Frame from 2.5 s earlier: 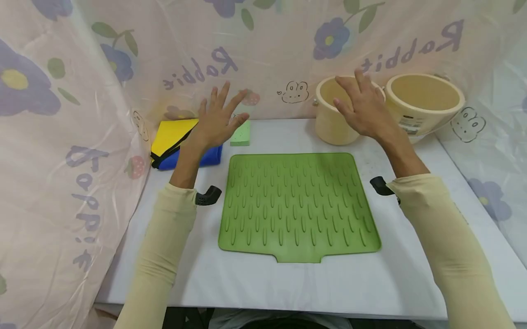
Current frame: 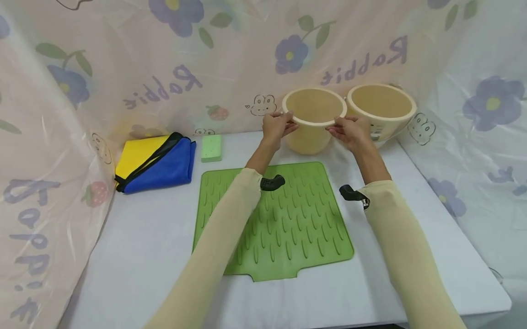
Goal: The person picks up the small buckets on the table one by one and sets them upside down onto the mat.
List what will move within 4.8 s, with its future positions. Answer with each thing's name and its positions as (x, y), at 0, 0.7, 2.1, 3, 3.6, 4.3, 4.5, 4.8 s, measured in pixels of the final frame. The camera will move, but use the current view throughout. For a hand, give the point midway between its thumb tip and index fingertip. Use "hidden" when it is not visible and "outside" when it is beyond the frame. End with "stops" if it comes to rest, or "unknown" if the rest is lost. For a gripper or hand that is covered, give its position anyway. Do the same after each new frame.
small cream plastic bucket: (312, 120) (305, 113) (276, 120) (261, 130) (260, 132) (265, 130) (264, 129) (260, 134)
left hand: (291, 111) (287, 112) (269, 111) (251, 112) (239, 122) (250, 129) (247, 126) (245, 129)
right hand: (337, 116) (331, 116) (284, 133) (298, 129) (304, 126) (307, 123) (304, 123) (303, 119)

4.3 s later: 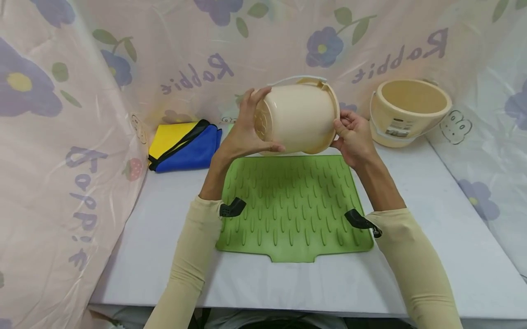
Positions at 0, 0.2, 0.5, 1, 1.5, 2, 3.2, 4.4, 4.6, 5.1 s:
small cream plastic bucket: (297, 117) (296, 116) (292, 121) (287, 125) (278, 132) (270, 133) (257, 149) (264, 160) (266, 163) (266, 171)
left hand: (281, 117) (278, 114) (277, 116) (282, 116) (281, 118) (276, 125) (271, 136) (279, 142) (281, 144) (283, 153)
right hand: (336, 114) (334, 113) (333, 110) (325, 124) (315, 138) (310, 143) (295, 159) (303, 167) (304, 170) (305, 180)

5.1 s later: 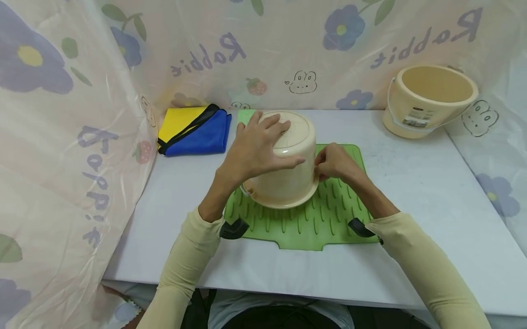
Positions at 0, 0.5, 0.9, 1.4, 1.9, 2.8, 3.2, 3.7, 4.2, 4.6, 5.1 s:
small cream plastic bucket: (280, 160) (272, 165) (264, 163) (261, 164) (264, 167) stops
left hand: (298, 141) (288, 145) (278, 145) (275, 151) (278, 157) stops
right hand: (317, 171) (312, 177) (304, 176) (303, 177) (304, 175) (298, 176) (296, 174) (301, 166) (334, 132) (385, 104) (447, 99)

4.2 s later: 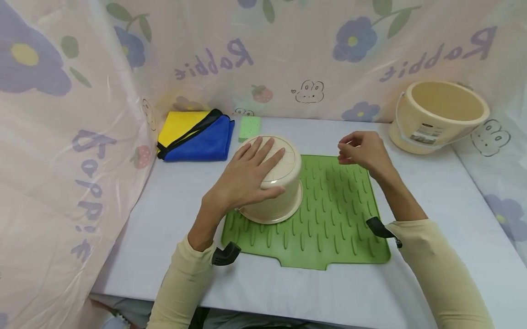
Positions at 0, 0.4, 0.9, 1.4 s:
right hand: (342, 144) (397, 117) (459, 115) (464, 120)

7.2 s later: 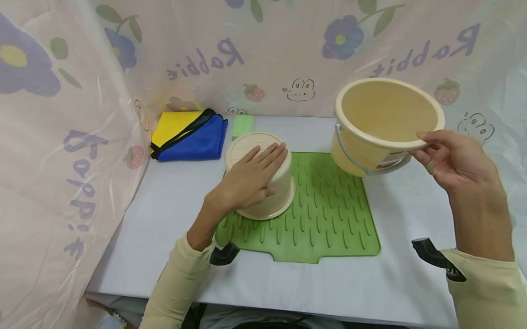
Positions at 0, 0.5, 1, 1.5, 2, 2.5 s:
cream plastic bucket with label: hidden hidden hidden (370, 144) (379, 146) (386, 119)
left hand: (284, 170) (279, 169) (288, 165) (322, 132) (360, 141) (372, 141)

